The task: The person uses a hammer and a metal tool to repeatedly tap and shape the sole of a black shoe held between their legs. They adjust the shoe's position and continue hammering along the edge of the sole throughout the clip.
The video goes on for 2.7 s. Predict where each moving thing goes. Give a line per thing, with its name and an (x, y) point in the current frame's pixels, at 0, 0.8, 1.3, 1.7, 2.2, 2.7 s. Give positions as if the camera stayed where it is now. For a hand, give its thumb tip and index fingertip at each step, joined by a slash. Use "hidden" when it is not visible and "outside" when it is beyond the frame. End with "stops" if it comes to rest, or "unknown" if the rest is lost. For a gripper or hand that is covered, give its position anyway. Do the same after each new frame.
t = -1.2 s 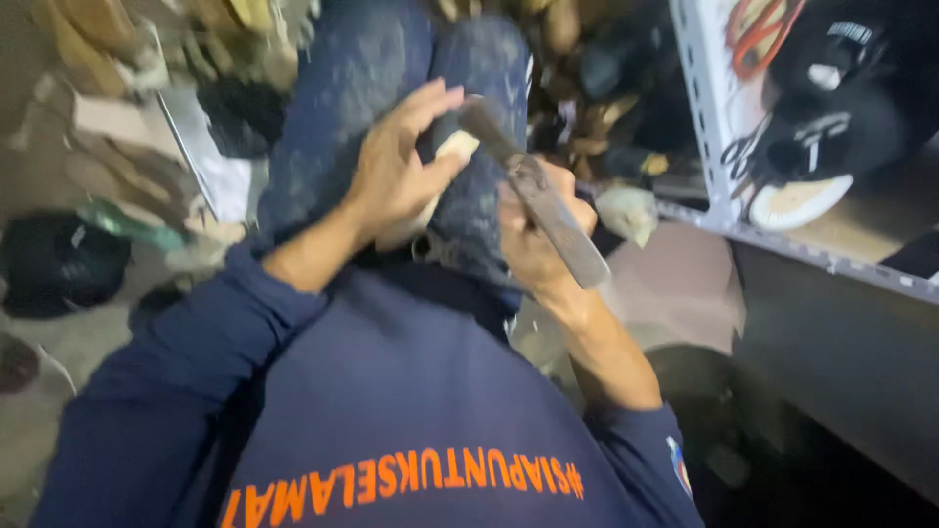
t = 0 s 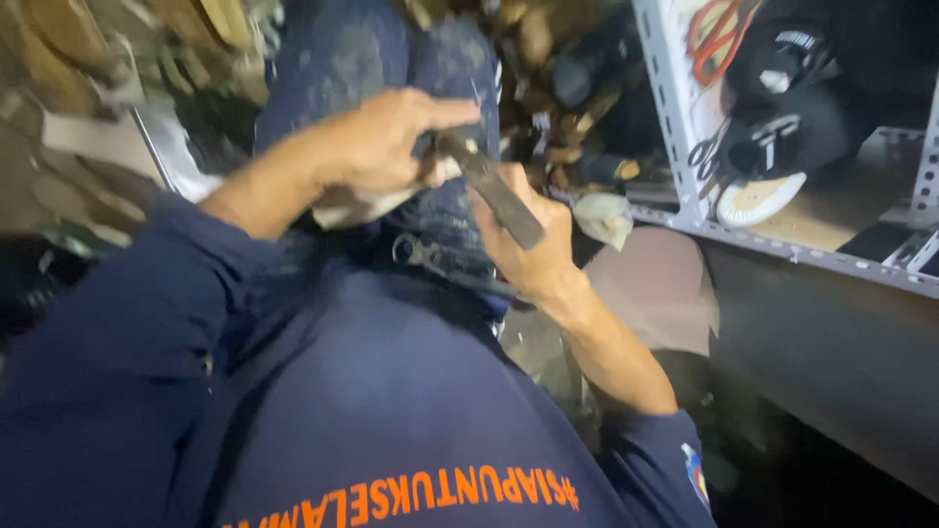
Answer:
metal cobbler's hammer: (493, 191) (595, 185) (510, 211) (592, 183) (659, 121) (736, 45)
black shoe with cream underside: (393, 182) (421, 148) (427, 156) (421, 150) (374, 177) (321, 134)
left hand: (447, 169)/(482, 106) (438, 181)/(470, 94) (441, 186)/(451, 94) (440, 184)/(445, 90) (439, 175)/(434, 85) (424, 154)/(392, 11)
right hand: (487, 192)/(486, 168) (569, 194)/(560, 198) (500, 213)/(506, 196) (553, 182)/(556, 163) (647, 122)/(656, 95) (648, 95)/(686, 61)

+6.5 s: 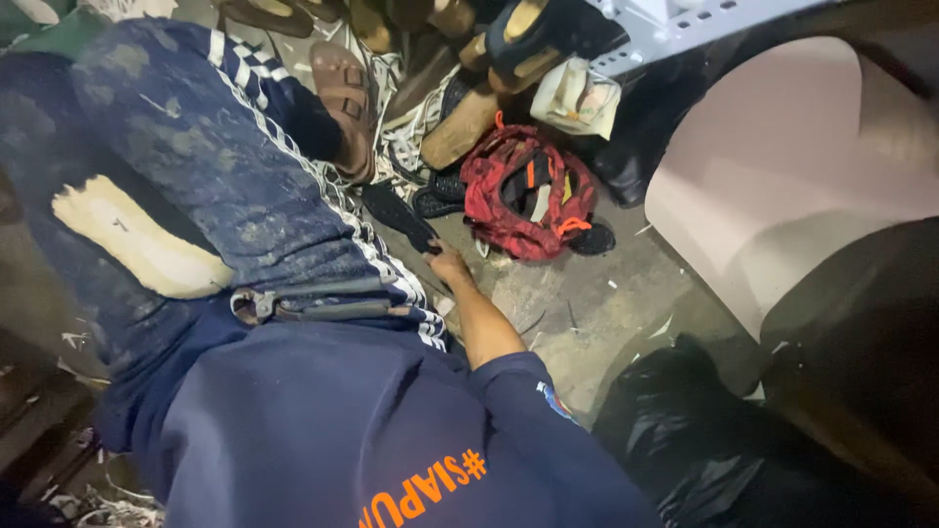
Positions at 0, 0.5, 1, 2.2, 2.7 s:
black shoe with cream underside: (129, 227) (129, 227) (129, 227) (129, 227) (126, 204)
black rubber sole: (399, 216) (392, 218) (441, 151) (319, 151) (516, 151)
right hand: (423, 252)/(431, 240) (425, 251)/(426, 242) (482, 251)/(480, 256) (375, 239)/(386, 205) (528, 173)/(530, 175)

